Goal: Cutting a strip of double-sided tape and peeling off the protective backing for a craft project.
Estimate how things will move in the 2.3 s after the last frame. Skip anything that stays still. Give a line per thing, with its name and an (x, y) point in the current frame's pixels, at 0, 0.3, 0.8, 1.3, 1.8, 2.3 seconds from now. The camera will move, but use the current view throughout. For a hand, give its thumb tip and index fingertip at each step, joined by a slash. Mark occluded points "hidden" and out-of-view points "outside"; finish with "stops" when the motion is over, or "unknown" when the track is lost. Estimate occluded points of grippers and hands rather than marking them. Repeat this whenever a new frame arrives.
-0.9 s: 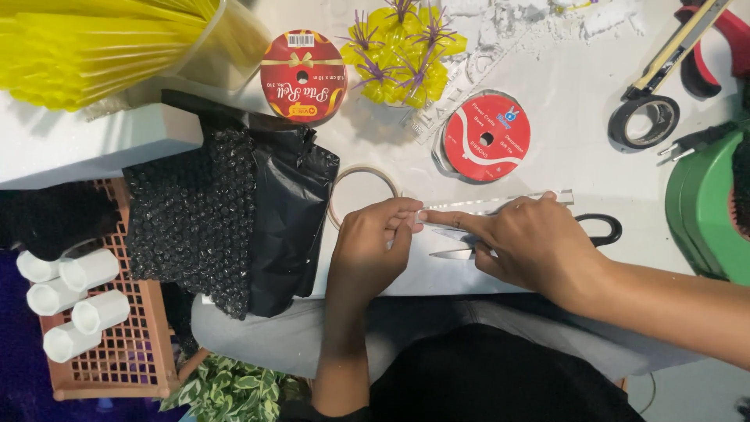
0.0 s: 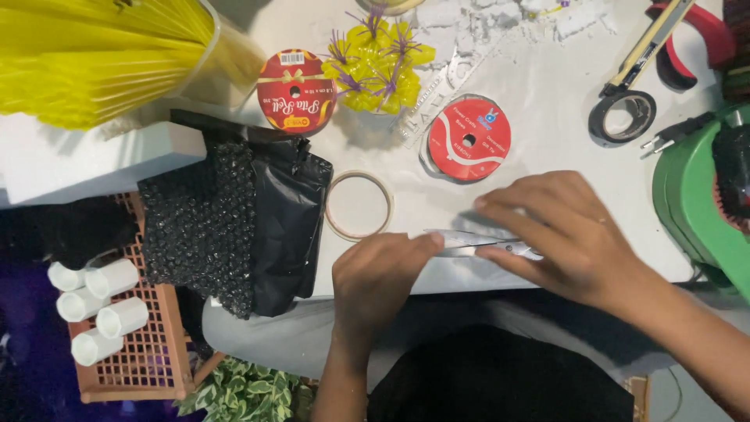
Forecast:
shiny ribbon strip with double-sided tape: (478, 239) (456, 262) (459, 263) (470, 258) (477, 253) (493, 289)
left hand: (429, 243)/(437, 238) (454, 271)/(432, 259) (446, 262)/(444, 271) (409, 268)/(413, 268) (395, 258)/(393, 262) (462, 335)/(416, 257)
right hand: (476, 251)/(482, 206) (472, 266)/(470, 255) (473, 265)/(476, 260) (520, 259)/(527, 251) (563, 248)/(553, 242) (559, 268)/(578, 259)

